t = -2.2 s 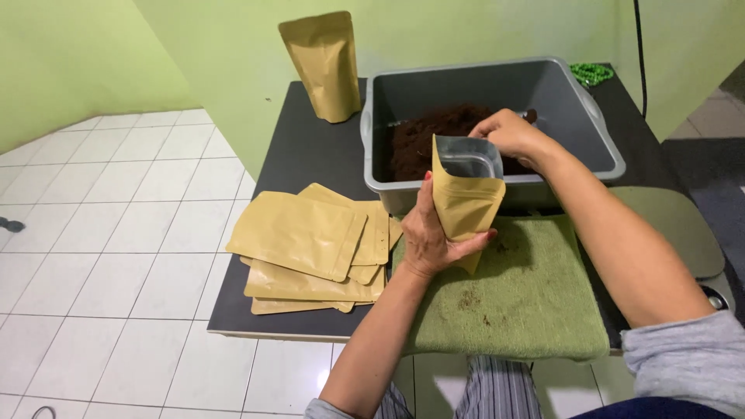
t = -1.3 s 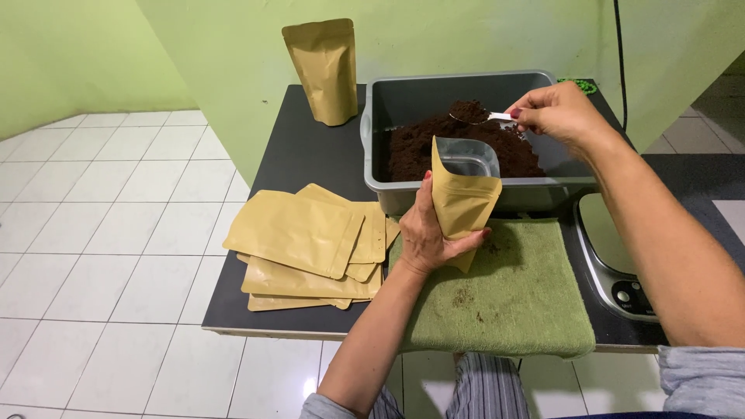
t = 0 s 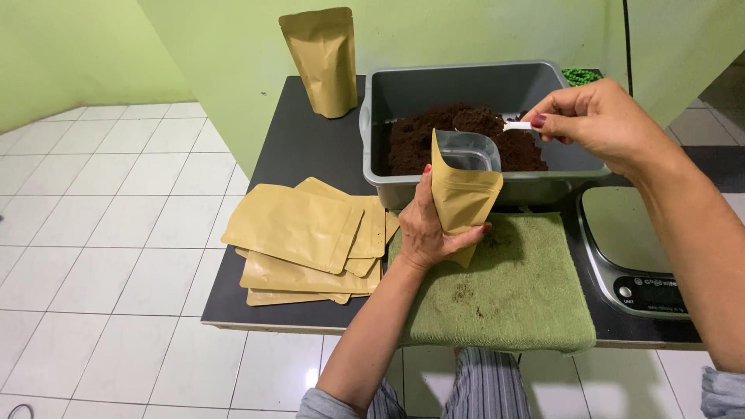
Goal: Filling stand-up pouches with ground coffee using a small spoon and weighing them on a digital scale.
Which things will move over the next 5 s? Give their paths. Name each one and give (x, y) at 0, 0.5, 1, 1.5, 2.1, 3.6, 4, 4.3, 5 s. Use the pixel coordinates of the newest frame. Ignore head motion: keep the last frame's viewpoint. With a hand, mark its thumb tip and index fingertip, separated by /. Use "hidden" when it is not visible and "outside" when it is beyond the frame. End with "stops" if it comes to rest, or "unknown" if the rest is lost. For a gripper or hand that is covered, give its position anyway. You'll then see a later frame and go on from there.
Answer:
open kraft paper stand-up pouch: (466, 194) (466, 197) (466, 198) (467, 198) (477, 210) (504, 265) (500, 260) stops
small white spoon: (502, 125) (507, 124) (527, 102) (482, 151) (532, 108) (462, 115) (403, 131) (425, 139) (468, 113)
left hand: (486, 222)/(427, 169) (487, 224)/(429, 169) (487, 224)/(428, 170) (488, 224)/(428, 170) (491, 239)/(444, 186) (494, 284)/(485, 259) (497, 282)/(481, 247) stops
right hand: (536, 127)/(526, 124) (539, 126)/(531, 124) (566, 104)/(556, 98) (534, 133)/(522, 146) (570, 115)/(558, 117) (494, 115)/(482, 113) (444, 127)/(429, 126) (443, 128)/(442, 130) (500, 115)/(490, 103)

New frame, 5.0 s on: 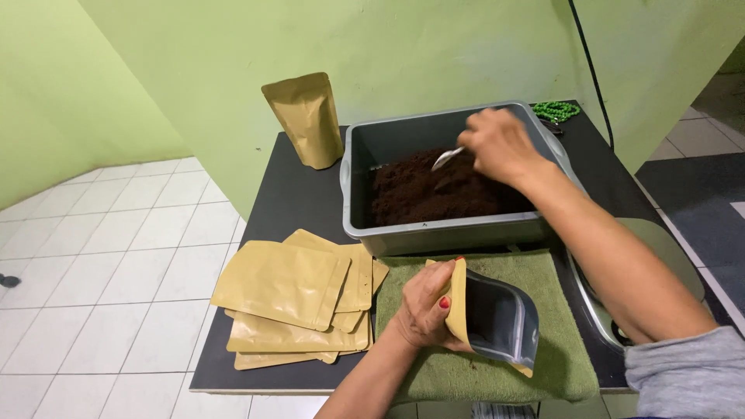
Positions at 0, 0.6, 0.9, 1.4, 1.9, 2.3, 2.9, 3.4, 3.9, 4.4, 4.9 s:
open kraft paper stand-up pouch: (480, 312) (479, 302) (461, 279) (451, 263) (449, 263) (451, 266) (452, 267) (455, 266) (458, 266) (458, 268) (450, 276)
small white spoon: (448, 156) (465, 180) (466, 181) (475, 161) (493, 144) (497, 158) (485, 210) (465, 234) (472, 217) (508, 172) (520, 196)
left hand: (487, 339)/(453, 302) (487, 338)/(450, 289) (483, 317)/(427, 263) (484, 300)/(420, 235) (480, 300)/(413, 233) (479, 296)/(409, 235) (477, 295)/(408, 235) (479, 298)/(414, 236) (480, 299)/(415, 237) (471, 304)/(413, 234) (430, 277)/(419, 226)
right hand: (480, 155)/(469, 145) (489, 174)/(477, 178) (484, 175)/(478, 179) (496, 161)/(492, 160) (518, 143)/(514, 140) (532, 154)/(520, 157) (523, 201)/(513, 207) (527, 231)/(504, 233) (529, 226)/(518, 228) (554, 181)/(539, 182) (491, 210)/(493, 216)

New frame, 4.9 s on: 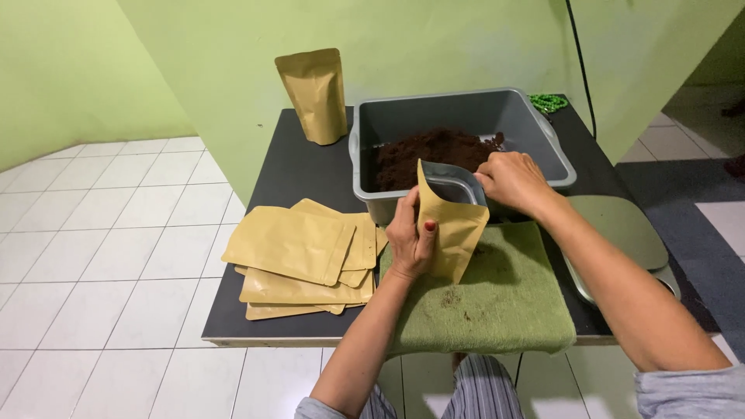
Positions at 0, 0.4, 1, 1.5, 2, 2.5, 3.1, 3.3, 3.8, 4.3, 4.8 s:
open kraft paper stand-up pouch: (451, 226) (447, 220) (453, 232) (465, 231) (471, 231) (476, 230) (474, 234) (472, 238) (472, 249) (477, 255) (486, 265)
small white spoon: (513, 158) (519, 177) hidden hidden hidden hidden hidden hidden hidden hidden hidden
left hand: (434, 224)/(423, 183) (435, 211)/(410, 187) (418, 219)/(415, 219) (438, 261)/(435, 254) (429, 267)/(430, 263) (433, 274)/(435, 272) (431, 278)/(435, 276) (436, 277)/(435, 267) (440, 276)/(440, 267) (444, 277)/(443, 265) (447, 263)/(445, 251)
right hand: (484, 177)/(485, 184) (513, 179)/(501, 170) (486, 239)/(490, 249) (501, 267)/(501, 253) (499, 271)/(498, 267) (497, 271)/(497, 269) (501, 272)/(500, 272) (500, 273)/(502, 268) (504, 264)/(506, 260) (508, 263)/(514, 257) (517, 253)/(519, 250)

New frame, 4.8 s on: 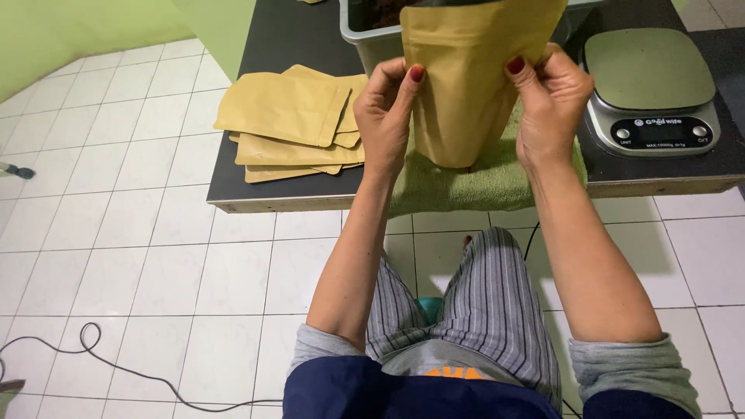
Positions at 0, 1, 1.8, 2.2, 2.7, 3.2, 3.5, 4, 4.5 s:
left hand: (421, 75)/(422, 68) (438, 126)/(435, 119) (432, 129)/(429, 120) (429, 125)/(426, 119) (434, 130)/(433, 130) stops
right hand: (505, 62)/(509, 60) (492, 119)/(494, 119) (496, 129)/(502, 116) (502, 120)/(505, 116) (500, 127)/(504, 115) (503, 120)/(506, 118) (503, 120)/(507, 122) (505, 118)/(507, 123) (503, 126)/(508, 125)

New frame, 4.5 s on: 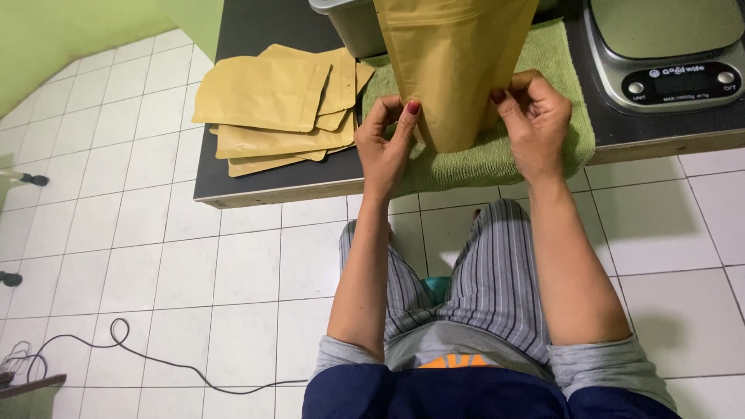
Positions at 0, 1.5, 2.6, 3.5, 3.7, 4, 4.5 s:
open kraft paper stand-up pouch: (453, 61) (457, 65) (456, 70) (457, 74) (457, 74) (456, 76) (456, 80)
left hand: (417, 108)/(416, 106) (415, 111)/(404, 94) (413, 109)/(416, 110) stops

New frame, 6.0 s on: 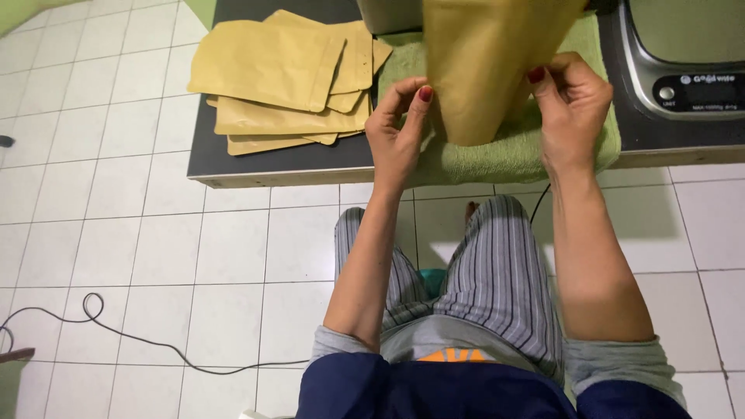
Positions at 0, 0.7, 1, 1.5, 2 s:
open kraft paper stand-up pouch: (487, 54) (492, 49) (491, 33) (500, 33) (489, 32)
left hand: (430, 95)/(429, 83) (429, 75)/(435, 69) (418, 55)/(426, 44) (437, 74)/(437, 61) (439, 75)/(436, 71)
right hand: (525, 69)/(528, 68) (536, 52)/(532, 61) (547, 24)/(543, 32) (546, 34)/(547, 34) (506, 221)/(501, 214)

